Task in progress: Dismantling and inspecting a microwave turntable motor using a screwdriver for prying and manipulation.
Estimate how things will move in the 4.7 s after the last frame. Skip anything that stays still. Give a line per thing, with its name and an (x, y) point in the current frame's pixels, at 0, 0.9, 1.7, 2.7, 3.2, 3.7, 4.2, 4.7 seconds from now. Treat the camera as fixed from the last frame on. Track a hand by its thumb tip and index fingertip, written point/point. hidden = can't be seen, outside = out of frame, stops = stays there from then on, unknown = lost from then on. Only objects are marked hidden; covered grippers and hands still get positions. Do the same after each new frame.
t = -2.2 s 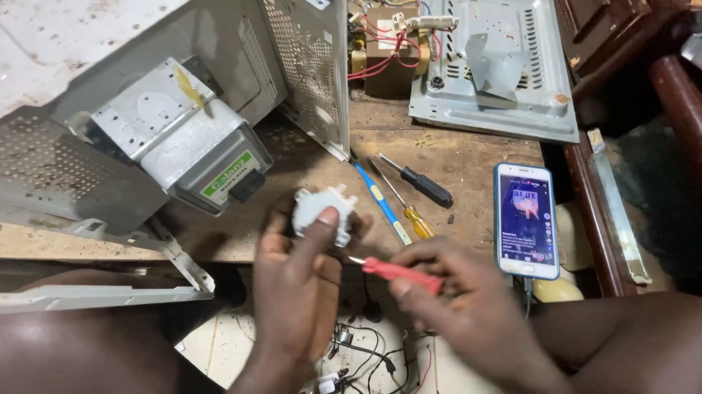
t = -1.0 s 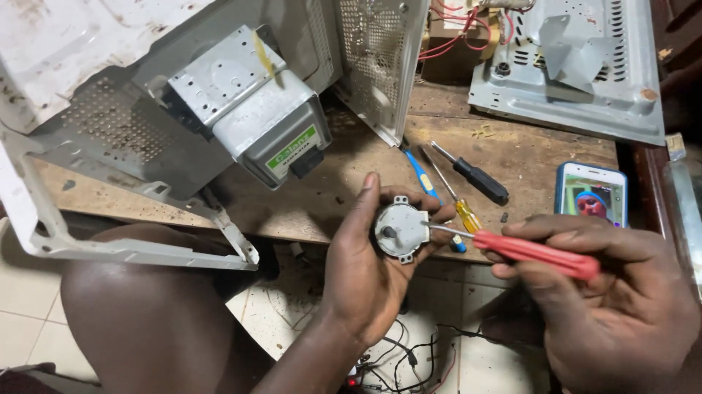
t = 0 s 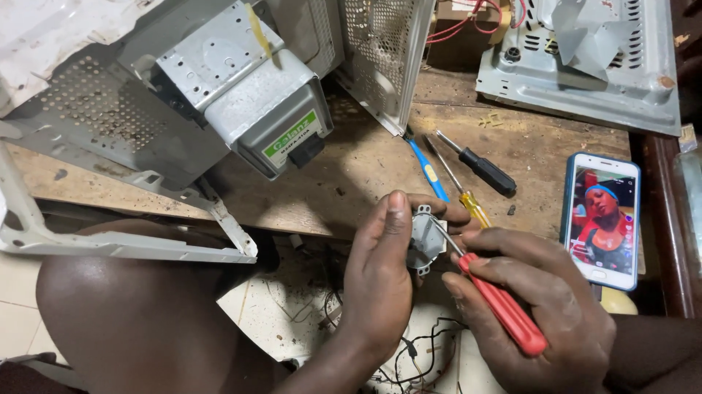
small round grey turntable motor: (423, 240) (418, 234) (418, 222) (414, 229) (415, 229) (423, 238) (433, 239) (438, 236)
red-handled screwdriver: (488, 289) (568, 263) (536, 272) (538, 254) (538, 256) (508, 299) (506, 309) (574, 270)
left hand: (399, 198)/(444, 213) (380, 188)/(426, 204) (442, 232)/(428, 201) (427, 255)/(456, 215) (425, 261)/(437, 218) (459, 240)/(436, 225) (461, 244)/(446, 223) (466, 248)/(455, 223)
right hand: (449, 285)/(473, 261) (538, 247)/(558, 238) (500, 260)/(517, 257) (511, 255)/(534, 237) (498, 255)/(527, 244) (459, 268)/(477, 256) (453, 255)/(480, 257) (501, 252)/(526, 247)

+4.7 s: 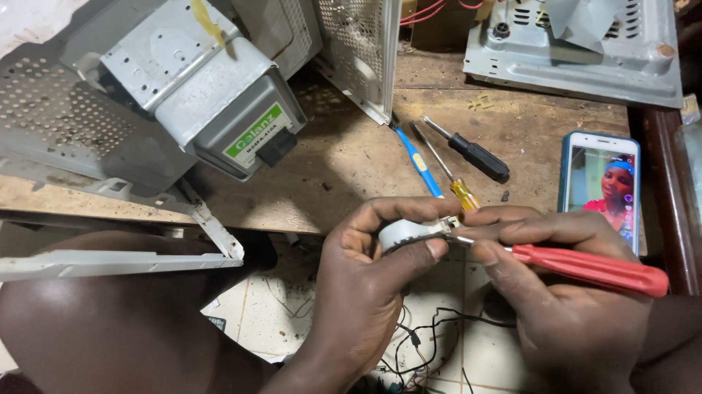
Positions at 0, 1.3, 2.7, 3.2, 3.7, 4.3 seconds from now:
small round grey turntable motor: (415, 233) (416, 219) (401, 218) (413, 220) (418, 224) (421, 232)
red-handled screwdriver: (559, 262) (579, 253) (551, 265) (546, 259) (550, 260) (556, 272)
left hand: (444, 245)/(432, 219) (407, 220)/(403, 185) (397, 199)/(394, 192) (408, 214)/(411, 193) (427, 227)/(409, 202) (446, 245)/(430, 214)
right hand: (484, 246)/(510, 239) (524, 232)/(540, 228) (491, 250)/(515, 235) (484, 244)/(498, 230) (491, 242)/(518, 232) (480, 234)/(482, 241)

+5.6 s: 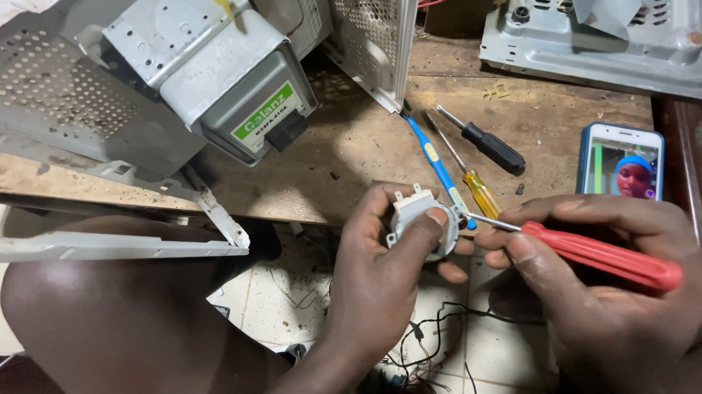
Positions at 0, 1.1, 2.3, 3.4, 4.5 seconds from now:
small round grey turntable motor: (424, 224) (398, 199) (398, 211) (387, 232) (388, 225)
red-handled screwdriver: (570, 244) (519, 264) (485, 250) (407, 232) hidden
left hand: (439, 213)/(431, 207) (428, 202)/(421, 171) (392, 188)/(427, 183) (371, 185)/(413, 228) (357, 167)/(416, 204)
right hand: (518, 235)/(558, 217) (481, 259)/(514, 230) (471, 239)/(471, 221) (434, 281)/(419, 236) (649, 168)/(613, 166)

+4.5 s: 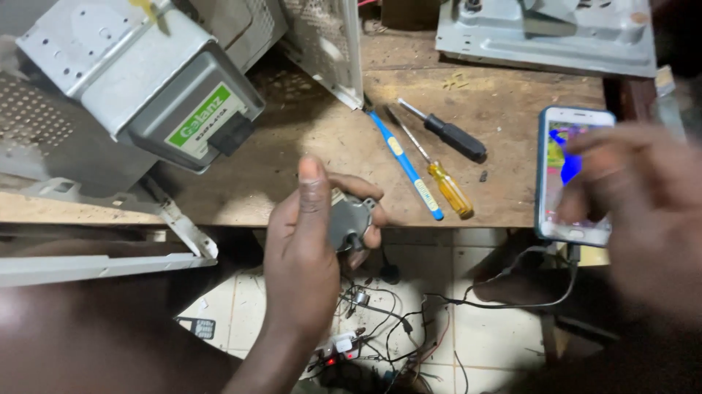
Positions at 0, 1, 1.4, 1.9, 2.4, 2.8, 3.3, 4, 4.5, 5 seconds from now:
small round grey turntable motor: (348, 222) (363, 213) (356, 204) (362, 198) (346, 193) (336, 194) (328, 208) (334, 212) (341, 224) (341, 226)
red-handled screwdriver: hidden outside outside (697, 109) (516, 224) (412, 272) (402, 277) (412, 262) (404, 258) (414, 272)
left hand: (309, 166)/(376, 199) (360, 177)/(371, 183) (364, 215)/(362, 174) (375, 210)/(363, 165) (359, 200)/(354, 164) (299, 183)/(312, 172) (299, 174)/(345, 160) (313, 162)/(344, 174) (344, 178)/(362, 192) (344, 173)/(355, 203)
right hand: (599, 147)/(568, 147) outside/(666, 103) outside/(680, 138) (691, 125)/(664, 136) (475, 219)/(470, 197) (379, 280)/(376, 237) (379, 283)/(366, 246) (401, 263)/(388, 240) (402, 267)/(387, 245) (404, 278)/(363, 241)

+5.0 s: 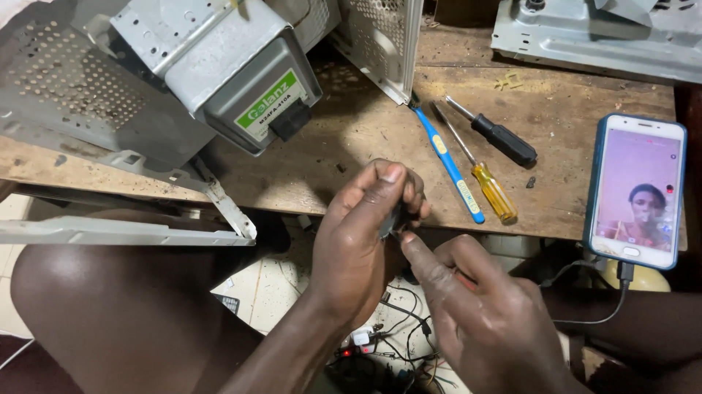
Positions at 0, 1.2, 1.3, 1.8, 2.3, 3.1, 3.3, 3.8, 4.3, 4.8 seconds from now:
small round grey turntable motor: (391, 222) (366, 217) (364, 217) (367, 207) (384, 201) (457, 207) (466, 208) (470, 213) (465, 228) (463, 227)
red-handled screwdriver: (456, 276) (441, 297) (442, 298) (457, 283) (473, 267) (522, 234) (540, 231) (542, 236) (526, 254) (526, 251)
left hand: (399, 169)/(406, 200) (354, 162)/(366, 189) (348, 160)/(362, 186) (332, 146)/(362, 174) (363, 162)/(396, 160) (444, 221)/(461, 152) (450, 206)/(473, 156) (477, 242)/(492, 177) (451, 206)/(479, 183) (449, 206)/(479, 204)
right hand: (443, 280)/(407, 239) (424, 272)/(393, 235) (430, 273)/(394, 233) (416, 267)/(405, 230) (440, 260)/(439, 227) (489, 233)/(492, 218) (503, 230)/(499, 215) (503, 233)/(502, 228) (488, 255)/(501, 245) (487, 250)/(492, 244)

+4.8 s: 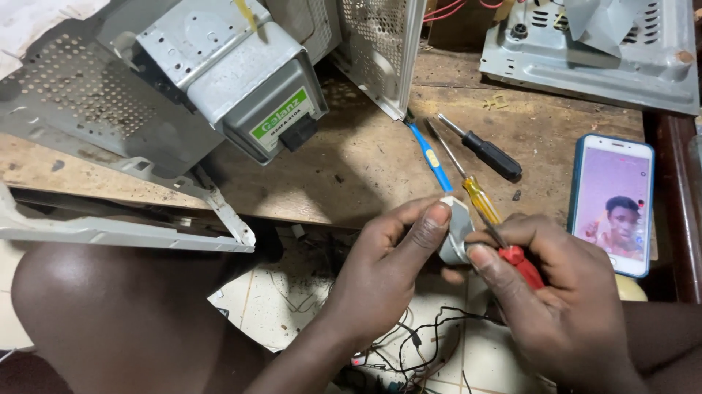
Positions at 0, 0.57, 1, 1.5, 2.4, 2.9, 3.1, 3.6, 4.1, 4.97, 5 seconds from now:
small round grey turntable motor: (455, 233) (446, 214) (458, 227) (465, 230) (417, 213) (449, 225) (477, 217) (403, 210) (376, 176) (307, 186) (307, 186)
red-handled screwdriver: (512, 256) (553, 220) (517, 237) (544, 223) (516, 151) (516, 151) (516, 151) (516, 151) (516, 151) hidden hidden
white microwave chassis with magnetron: (165, 44) (165, 44) (165, 44) (165, 44) (165, 44) (165, 44) (165, 44) (165, 44) outside (187, 24) (200, 18)
left hand: (443, 212)/(470, 212) (420, 194)/(431, 190) (456, 218)/(442, 197) (477, 246)/(458, 204) (396, 209)/(406, 183) (447, 239)/(441, 197) (476, 289)/(451, 187) unknown
right hand: (477, 256)/(481, 250) (529, 218)/(508, 212) (484, 236)/(482, 224) (514, 208)/(506, 208) (518, 178)/(511, 167) (440, 256)/(453, 184) (457, 241)/(477, 171) (392, 227)/(397, 181) (376, 195)/(378, 149) (269, 94)/outside (269, 79)/outside

